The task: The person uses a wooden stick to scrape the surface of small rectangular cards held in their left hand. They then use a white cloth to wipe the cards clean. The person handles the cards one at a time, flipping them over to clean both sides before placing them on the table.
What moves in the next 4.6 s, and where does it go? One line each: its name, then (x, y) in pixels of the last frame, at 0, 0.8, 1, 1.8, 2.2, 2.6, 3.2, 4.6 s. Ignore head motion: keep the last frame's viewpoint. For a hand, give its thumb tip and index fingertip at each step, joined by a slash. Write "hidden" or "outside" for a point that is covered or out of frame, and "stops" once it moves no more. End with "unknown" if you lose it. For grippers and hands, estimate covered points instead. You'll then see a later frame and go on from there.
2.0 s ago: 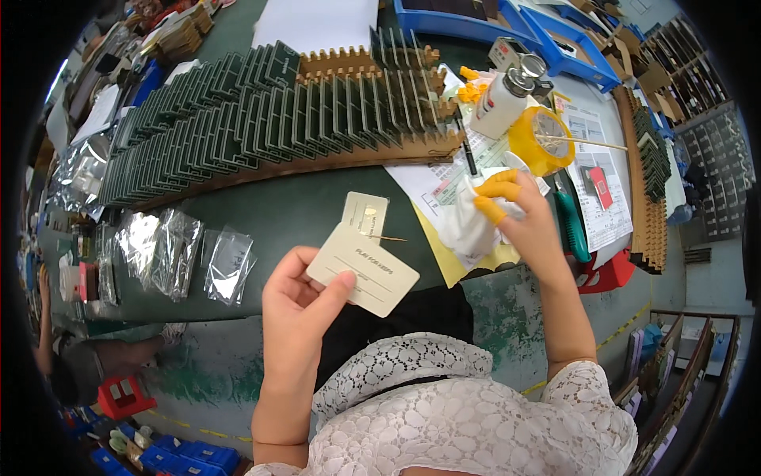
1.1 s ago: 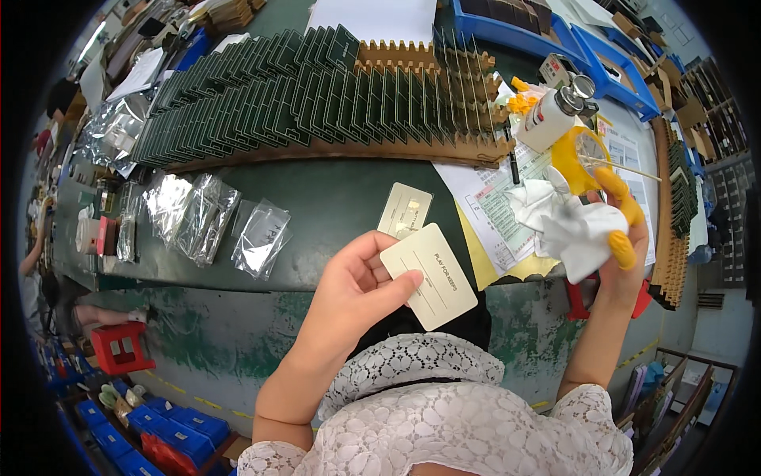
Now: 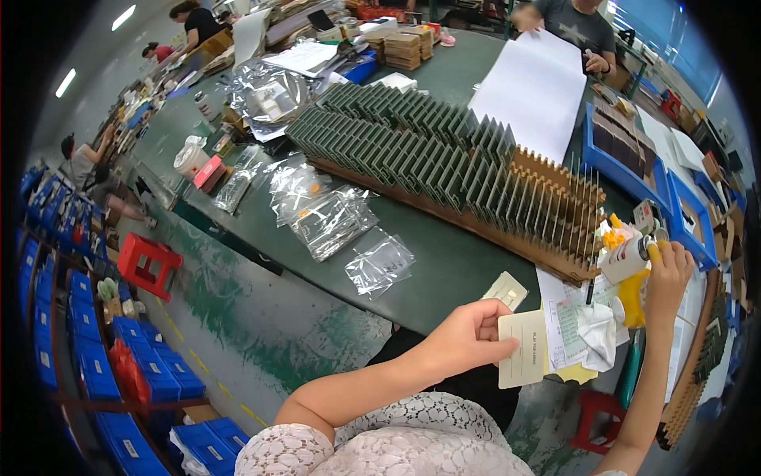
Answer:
cream card printed PLAY FOR KEEPS: (522, 349) (528, 358) (529, 363) (527, 361) (528, 353) (529, 352) (508, 293) (507, 318)
white wiping cloth: hidden (601, 301) (580, 312) (589, 305) (582, 309) (575, 310) (576, 334) (573, 334)
left hand: (518, 345)/(519, 330) (527, 355)/(524, 340) (526, 358)/(524, 345) (523, 356)/(522, 343) (523, 350)/(522, 334) (524, 349)/(523, 333) (498, 283)/(497, 275) (484, 318)/(475, 302)
right hand: (656, 263)/(655, 246) (601, 336)/(601, 327) (577, 352)/(572, 342) (584, 345)/(588, 330) (579, 350)/(582, 341) (570, 349)/(564, 340) (572, 358)/(571, 356) (592, 332)/(601, 307)

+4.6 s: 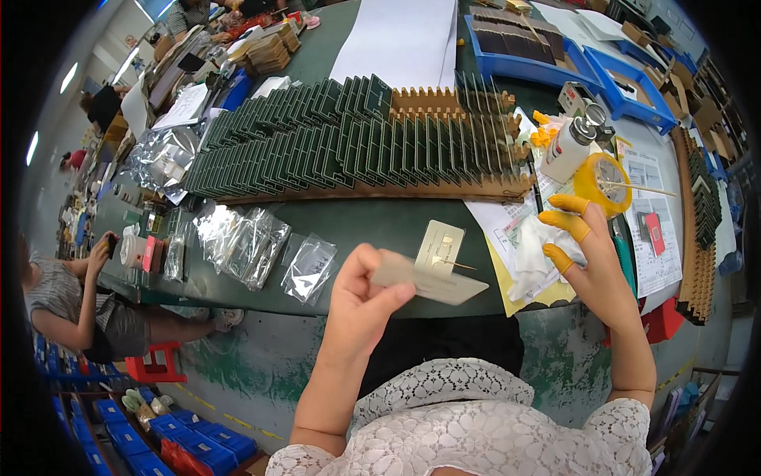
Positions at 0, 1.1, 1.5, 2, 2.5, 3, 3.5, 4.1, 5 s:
cream card printed PLAY FOR KEEPS: (429, 281) (404, 232) (410, 243) (410, 246) (403, 249) (390, 252) (386, 252) (395, 249) (453, 247)
white wiping cloth: (537, 256) (537, 256) (535, 264) (549, 249) (541, 249) (558, 259) (568, 262) (560, 250) (538, 223)
left hand: (403, 290)/(385, 278) (388, 238)/(375, 234) (396, 250)/(379, 244) (394, 251)/(384, 241) (386, 255)/(376, 244) (373, 259)/(364, 249) (371, 258)/(359, 251) (381, 257)/(364, 253) (437, 255)/(413, 252)
right hand: (552, 252)/(550, 221) (567, 234)/(571, 210) (537, 233)/(545, 224) (569, 243)/(572, 237) (545, 236)/(565, 227) (610, 255)/(621, 238) (596, 243)/(586, 237) (602, 149)/(593, 135) (541, 254)/(543, 238)

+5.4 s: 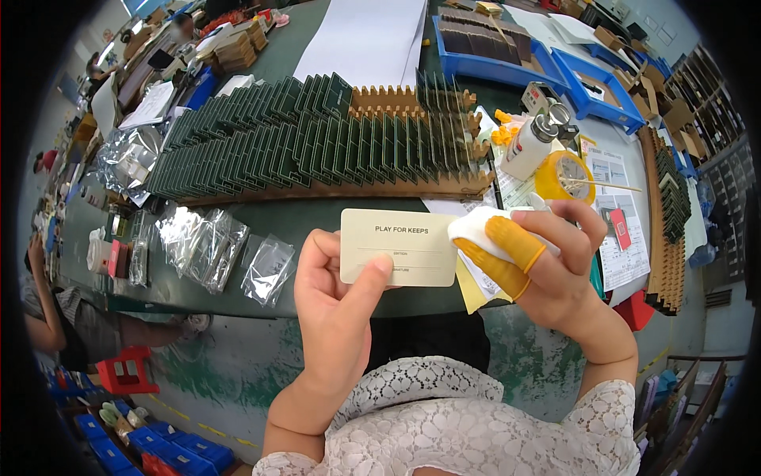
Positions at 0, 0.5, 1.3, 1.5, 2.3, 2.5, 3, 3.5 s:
cream card printed PLAY FOR KEEPS: (398, 248) (382, 231) (386, 234) (374, 236) (420, 269) (423, 269) (443, 291) (429, 297)
white wiping cloth: (479, 231) (468, 282) (432, 261) (447, 256) (485, 250) (488, 256) stops
left hand: (381, 258)/(357, 256) (365, 238)/(348, 239) (378, 247)/(351, 246) (367, 247)/(343, 247) (416, 268)/(415, 240) (419, 270)/(420, 243) (443, 299)/(430, 232) (439, 300)/(431, 229)
right hand: (490, 260)/(479, 249) (480, 303)/(487, 303) (456, 289)/(460, 292) (472, 280)/(473, 280) (515, 253)/(511, 221) (521, 249)/(521, 214) (480, 295)/(483, 220) (465, 299)/(463, 221)

